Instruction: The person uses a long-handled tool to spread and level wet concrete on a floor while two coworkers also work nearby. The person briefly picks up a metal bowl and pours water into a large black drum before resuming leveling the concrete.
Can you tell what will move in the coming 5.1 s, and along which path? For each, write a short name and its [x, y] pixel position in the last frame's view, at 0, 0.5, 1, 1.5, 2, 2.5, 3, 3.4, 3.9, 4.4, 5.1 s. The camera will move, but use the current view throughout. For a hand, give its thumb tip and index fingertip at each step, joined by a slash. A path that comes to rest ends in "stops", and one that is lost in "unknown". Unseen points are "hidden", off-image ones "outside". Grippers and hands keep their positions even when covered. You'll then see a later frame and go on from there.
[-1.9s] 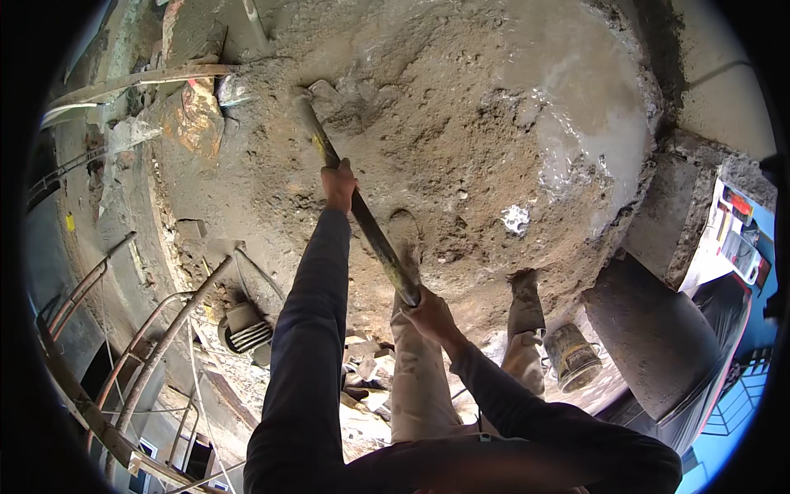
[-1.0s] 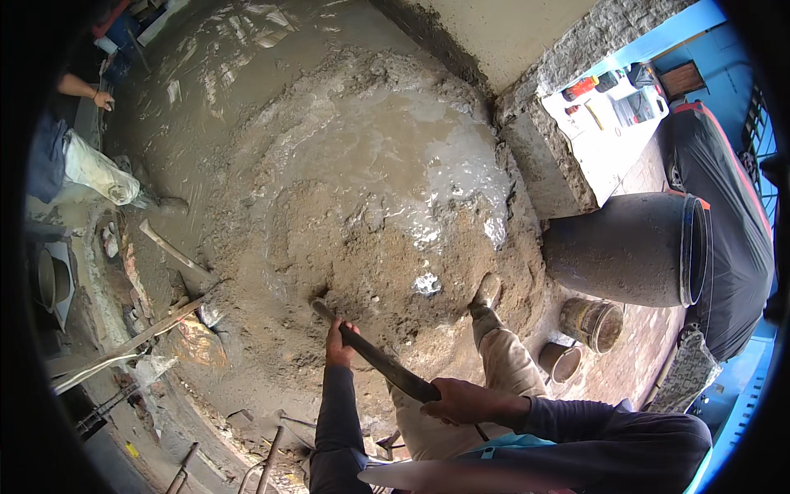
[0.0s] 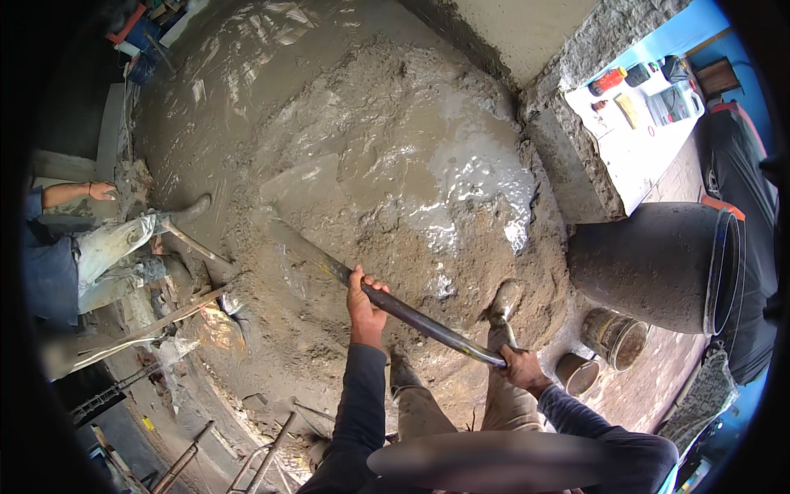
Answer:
long-handled hoe with dark, yellow-marked handle: [368, 291] [316, 375] [300, 315] [324, 342] [344, 365] [366, 267] [365, 176] [409, 367] [288, 364] [328, 356] [448, 335]
left hand: [357, 266]/[361, 276] [300, 360]/[304, 359] [288, 295]/[287, 302] [318, 323]/[320, 329] [344, 338]/[347, 345] [345, 234]/[349, 242] [362, 152]/[361, 161] [416, 355]/[418, 362] [287, 353]/[292, 357] [330, 345]/[333, 350] [405, 321]/[410, 321]
right hand: [496, 366]/[500, 353] [423, 411]/[423, 399] [352, 373]/[358, 370] [380, 400]/[386, 389] [371, 423]/[385, 420] [467, 357]/[470, 340] [463, 268]/[468, 256] [523, 416]/[526, 405] [339, 386]/[343, 371] [378, 383]/[384, 371] [526, 353]/[529, 341]

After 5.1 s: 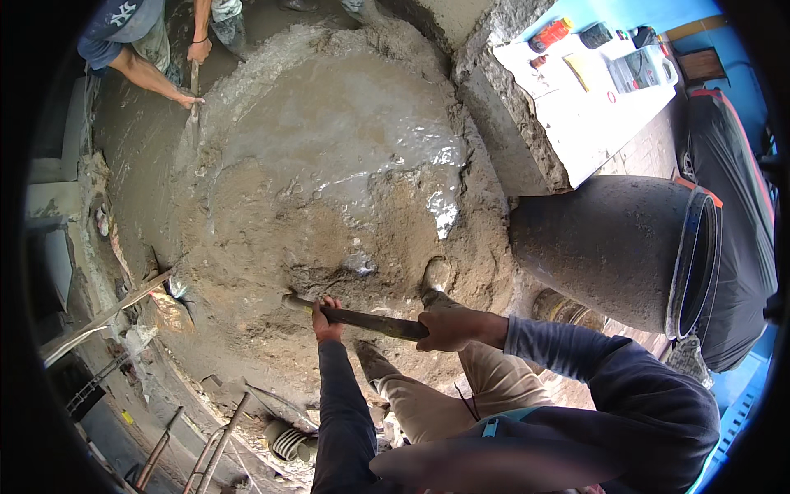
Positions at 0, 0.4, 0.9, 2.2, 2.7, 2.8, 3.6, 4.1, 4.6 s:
long-handled hoe with dark, yellow-marked handle: [348, 317] [452, 234] [393, 340] [352, 298] [375, 302] [351, 345] [361, 348] [448, 248] [415, 322]
left hand: [316, 300]/[322, 300] [409, 226]/[416, 229] [356, 325]/[362, 332] [322, 292]/[327, 286] [349, 292]/[358, 298] [327, 330]/[334, 338] [362, 335]/[368, 338] [418, 246]/[422, 243] [390, 308]/[395, 314]
right hand: [419, 347]/[429, 332] [576, 235]/[567, 219] [504, 346]/[498, 330] [430, 308]/[440, 301] [500, 288]/[494, 269] [457, 349]/[452, 332] [427, 359]/[424, 343] [567, 236]/[557, 216] [537, 309]/[536, 291]

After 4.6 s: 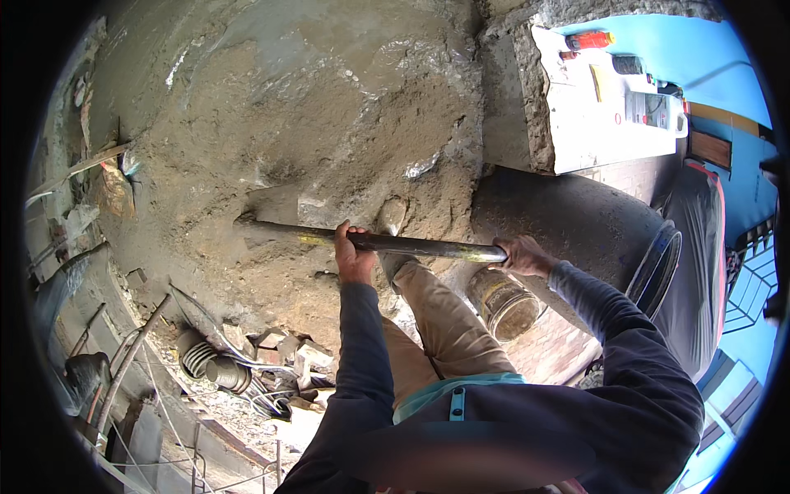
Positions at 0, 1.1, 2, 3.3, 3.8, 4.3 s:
long-handled hoe with dark, yellow-marked handle: [365, 241] [332, 348] [395, 363] [464, 218] [446, 142] [502, 99]
left hand: [344, 219]/[347, 228] [305, 314]/[314, 320] [382, 393]/[381, 380] [457, 209]/[480, 194] [350, 246]/[339, 220] [471, 152]/[464, 147]
right hand: [492, 268]/[495, 250] [395, 391]/[408, 394] [400, 342]/[395, 345] [460, 215]/[455, 213] [446, 139]/[445, 140] [464, 182]/[478, 173]

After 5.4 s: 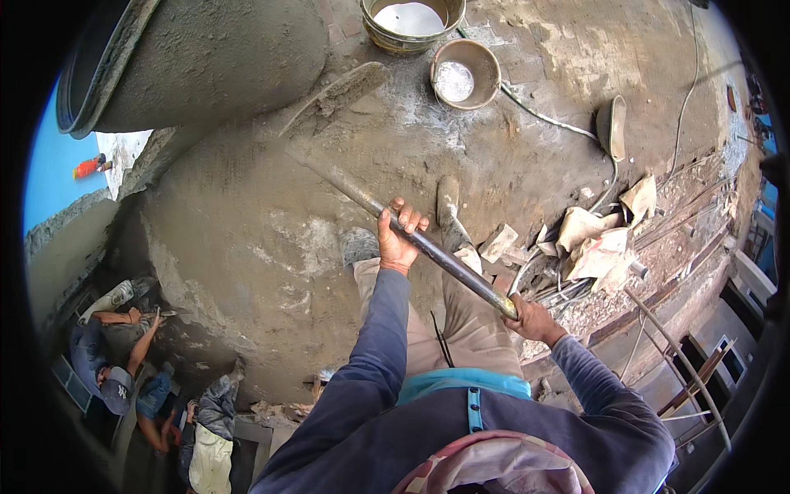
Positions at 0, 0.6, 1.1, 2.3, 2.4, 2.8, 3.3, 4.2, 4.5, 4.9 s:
long-handled hoe with dark, yellow-marked handle: [395, 222] [430, 174] [445, 176] [411, 363] [419, 368] [434, 349] [440, 360] [436, 359] [437, 361] [410, 381]
left hand: [388, 208]/[399, 203] [337, 341]/[333, 337] [455, 360]/[458, 354] [404, 347]/[411, 332] [411, 336]/[414, 333] [430, 347]/[432, 346] [437, 358]/[440, 356] [440, 355]/[446, 354] [439, 359]/[444, 358] [416, 387]/[416, 390]
right hand: [507, 315]/[515, 299] [489, 207]/[491, 196] [496, 173]/[486, 154] [439, 370]/[439, 357] [426, 389]/[432, 372] [424, 286]/[430, 280] [460, 249]/[455, 240] [408, 274]/[412, 269] [327, 290]/[332, 283] [282, 344]/[284, 332]

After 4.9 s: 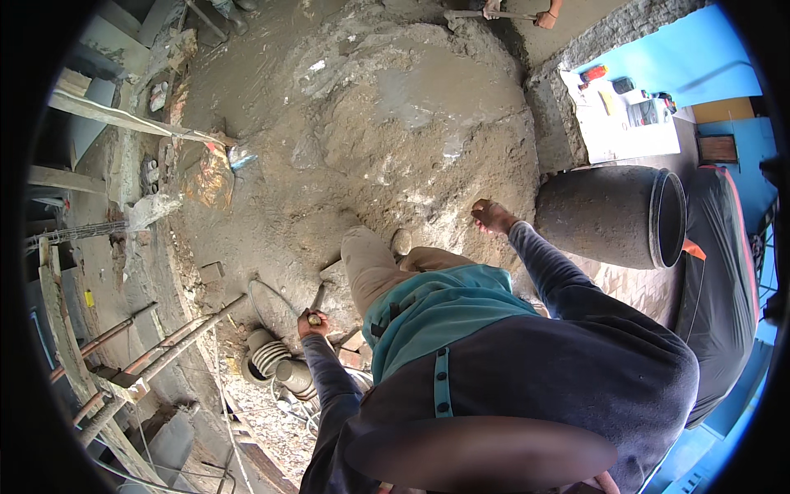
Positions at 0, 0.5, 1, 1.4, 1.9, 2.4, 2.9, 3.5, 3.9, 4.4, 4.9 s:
long-handled hoe with dark, yellow-marked handle: [318, 300] [297, 214] [292, 207] [324, 149] [365, 145] [527, 95] [449, 163] [349, 201] [399, 243] [468, 222] [460, 180]
left hand: [306, 306]/[308, 308] [320, 214]/[317, 219] [303, 210]/[307, 214] [331, 152]/[336, 156] [338, 148]/[344, 151] [496, 89]/[503, 93] [435, 148]/[435, 152] [354, 184]/[347, 186] [417, 242]/[412, 240] [484, 233]/[480, 225] [470, 196]/[466, 194]
right hand: [471, 212]/[470, 213] [295, 227]/[301, 222] [341, 190]/[340, 186] [380, 159]/[379, 155] [426, 149]/[429, 151] [608, 115]/[606, 107] [525, 234]/[529, 231] [356, 297]/[374, 301] [326, 318]/[337, 327] [395, 201]/[394, 203] [456, 158]/[450, 161]

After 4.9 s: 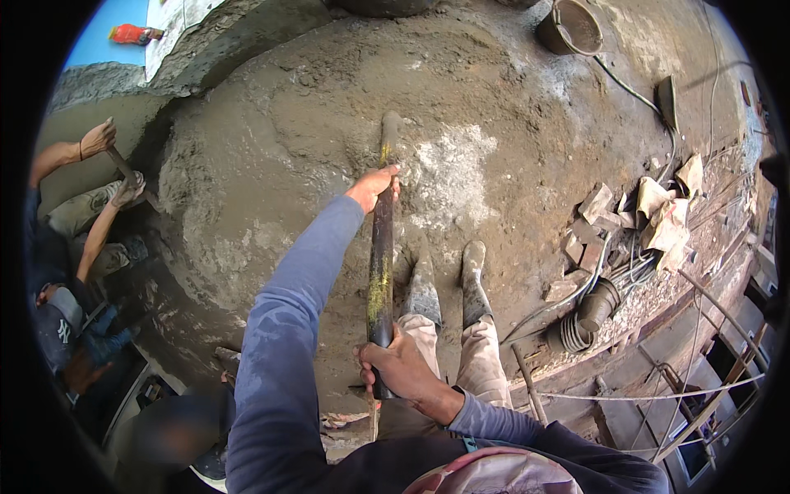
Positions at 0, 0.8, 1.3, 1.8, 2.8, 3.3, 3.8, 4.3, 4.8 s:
long-handled hoe with dark, yellow-marked handle: [383, 241] [252, 182] [464, 179] [428, 258] [296, 245] [503, 246] [417, 331] [358, 356] [356, 351]
left hand: [399, 166]/[397, 173] [248, 140]/[248, 151] [476, 135]/[469, 142] [445, 207]/[439, 215] [299, 215]/[299, 226] [514, 204]/[501, 200] [431, 280]/[429, 286] [351, 332]/[352, 335] [344, 336]/[350, 343]
right hand: [360, 350]/[366, 344] [376, 266]/[378, 246] [443, 289]/[447, 294] [400, 352]/[397, 358] [422, 335]/[428, 320] [481, 324]/[483, 337] [399, 413]/[404, 415] [447, 425]/[449, 417] [474, 356]/[475, 347]

